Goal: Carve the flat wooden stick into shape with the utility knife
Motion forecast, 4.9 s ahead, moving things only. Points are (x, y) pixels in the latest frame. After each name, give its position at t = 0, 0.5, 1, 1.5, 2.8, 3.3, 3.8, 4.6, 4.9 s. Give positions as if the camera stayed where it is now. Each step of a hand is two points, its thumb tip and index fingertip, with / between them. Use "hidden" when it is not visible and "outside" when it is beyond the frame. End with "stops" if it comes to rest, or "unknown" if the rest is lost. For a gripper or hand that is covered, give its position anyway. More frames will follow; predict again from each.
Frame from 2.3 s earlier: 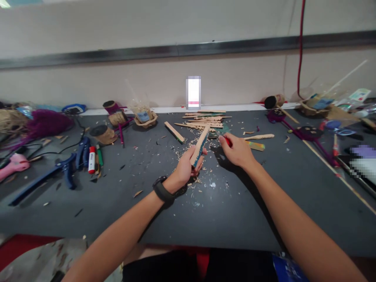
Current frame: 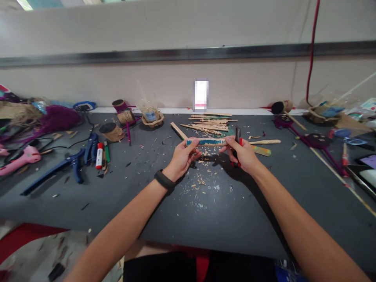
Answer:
flat wooden stick with blue and green paint: (206, 143) (211, 150) (204, 154) (200, 149) (208, 158) (201, 152) stops
red utility knife: (239, 146) (241, 143) (226, 148) (218, 156) (229, 145) (222, 151) (224, 151) (219, 158) (220, 156)
left hand: (199, 140)/(197, 140) (207, 148)/(206, 147) (204, 148)/(210, 155) (199, 145)/(206, 151) (203, 151)/(206, 165) (201, 148)/(205, 157) (204, 152)/(208, 162) (201, 151)/(201, 161) (203, 154)/(204, 161)
right hand: (226, 137)/(225, 143) (226, 135)/(224, 140) (215, 145)/(219, 148) (207, 154)/(210, 160) (218, 145)/(222, 152) (212, 149)/(219, 158) (217, 147)/(223, 154) (208, 156)/(216, 164) (210, 153)/(217, 161)

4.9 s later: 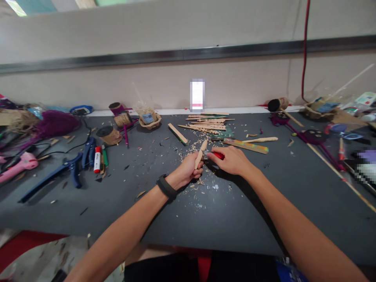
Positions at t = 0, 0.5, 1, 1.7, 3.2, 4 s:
red utility knife: (218, 155) (226, 148) (216, 156) (219, 153) (214, 157) (227, 144)
right hand: (208, 153)/(216, 160) (215, 144)/(224, 153) (205, 156)/(213, 163) (208, 151)/(217, 159) (205, 156)/(209, 162) (218, 140)/(223, 148)

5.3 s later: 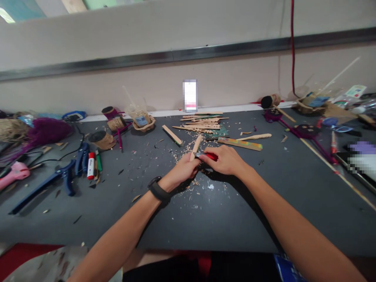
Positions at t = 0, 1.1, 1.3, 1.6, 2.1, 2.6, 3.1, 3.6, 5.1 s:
flat wooden stick with blue and green paint: (196, 149) (197, 148) (197, 149) (207, 154) (197, 147) (196, 147) (194, 147) (196, 146) (194, 141)
red utility knife: (210, 156) (211, 157) (211, 155) (231, 142) (212, 154) (209, 157) (208, 155) (230, 141) (225, 139)
left hand: (203, 160)/(198, 162) (202, 161)/(200, 163) (202, 161)/(199, 164) (211, 166)/(209, 168) (201, 157)/(200, 158) (196, 157)/(200, 158) (193, 156)/(194, 161) (201, 153)/(198, 152) (194, 142)/(192, 143)
right hand: (199, 157)/(205, 162) (200, 157)/(207, 162) (201, 155)/(207, 158) (219, 138)/(225, 147) (201, 152)/(211, 159) (199, 156)/(207, 162) (197, 155)/(205, 160) (220, 137)/(225, 145) (211, 139)/(209, 138)

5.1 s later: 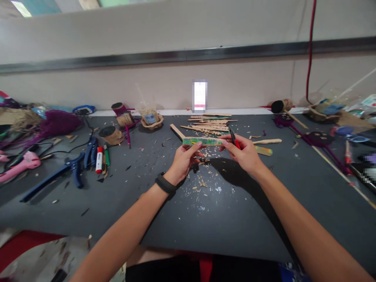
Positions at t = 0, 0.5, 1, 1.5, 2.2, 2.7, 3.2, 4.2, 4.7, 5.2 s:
flat wooden stick with blue and green paint: (203, 142) (204, 141) (217, 149) (204, 149) (202, 145) (206, 146) (202, 147) (201, 146) (201, 146) (204, 147)
red utility knife: (236, 142) (235, 140) (247, 137) (225, 150) (214, 160) (237, 143) (214, 160) (227, 150) (215, 159) (238, 144)
left hand: (204, 142)/(201, 144) (207, 146)/(202, 143) (213, 150)/(212, 154) (204, 145)/(203, 161) (197, 145)/(207, 151) (199, 146)/(209, 155) (198, 147)/(200, 159) (198, 146)/(204, 155) (199, 150)/(202, 159) (202, 151)/(205, 160)
right hand: (222, 141)/(219, 140) (223, 140)/(220, 139) (232, 130)/(233, 134) (216, 145)/(218, 148) (204, 158)/(210, 164) (228, 138)/(234, 148) (205, 157)/(212, 166) (217, 145)/(224, 155) (204, 158)/(212, 166) (227, 140)/(231, 150)

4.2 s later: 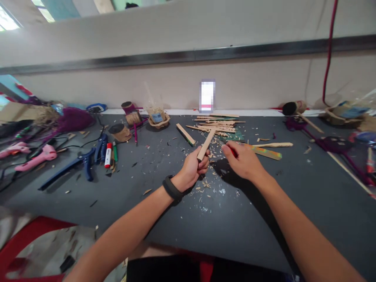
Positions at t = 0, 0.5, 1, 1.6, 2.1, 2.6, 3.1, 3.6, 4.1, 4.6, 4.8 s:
flat wooden stick with blue and green paint: (206, 145) (206, 145) (208, 146) (208, 148) (208, 146) (211, 150) (209, 147) (208, 145) (214, 150) (209, 146) (207, 145)
red utility knife: (233, 150) (220, 159) (244, 145) (222, 160) (231, 151) (226, 159) (240, 147) (223, 160) (240, 146) (219, 162) (220, 161)
left hand: (203, 146)/(209, 155) (203, 149)/(206, 158) (207, 150)/(209, 159) (206, 151)/(208, 158) (206, 150)/(210, 159) (207, 150)/(209, 161) (204, 148)/(209, 159) (203, 147)/(205, 159) (208, 150)/(211, 163) (205, 146)/(205, 160) (202, 145)/(203, 159)
right hand: (222, 145)/(229, 155) (209, 157)/(216, 166) (233, 141)/(237, 151) (210, 159)/(216, 167) (219, 149)/(226, 157) (214, 157)/(222, 166) (225, 144)/(229, 153) (211, 158)/(216, 168) (227, 143)/(231, 153) (208, 159)/(214, 170) (209, 159)/(216, 170)

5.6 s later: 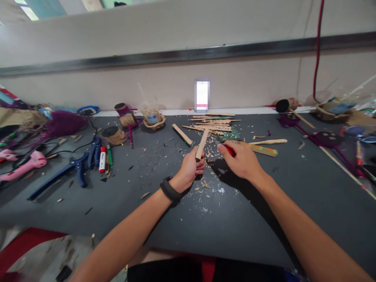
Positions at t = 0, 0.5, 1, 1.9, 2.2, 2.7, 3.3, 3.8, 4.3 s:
flat wooden stick with blue and green paint: (201, 145) (204, 145) (205, 147) (204, 146) (201, 146) (200, 143) (204, 145) (212, 150) (205, 145)
red utility knife: (230, 150) (220, 159) (220, 161) (219, 162) (217, 161) (229, 148) (219, 161) (236, 148) (221, 162)
left hand: (199, 147)/(204, 157) (200, 148)/(205, 158) (201, 149)/(205, 158) (200, 144)/(206, 159) (195, 148)/(199, 163) (198, 142)/(202, 157) (200, 146)/(204, 158) (204, 150)/(210, 164) (200, 145)/(206, 158)
right hand: (218, 146)/(224, 155) (209, 158)/(216, 169) (208, 160)/(214, 169) (208, 161)/(213, 170) (206, 161)/(213, 167) (220, 145)/(225, 152) (208, 160)/(215, 170) (221, 146)/(225, 154) (209, 162)/(214, 172)

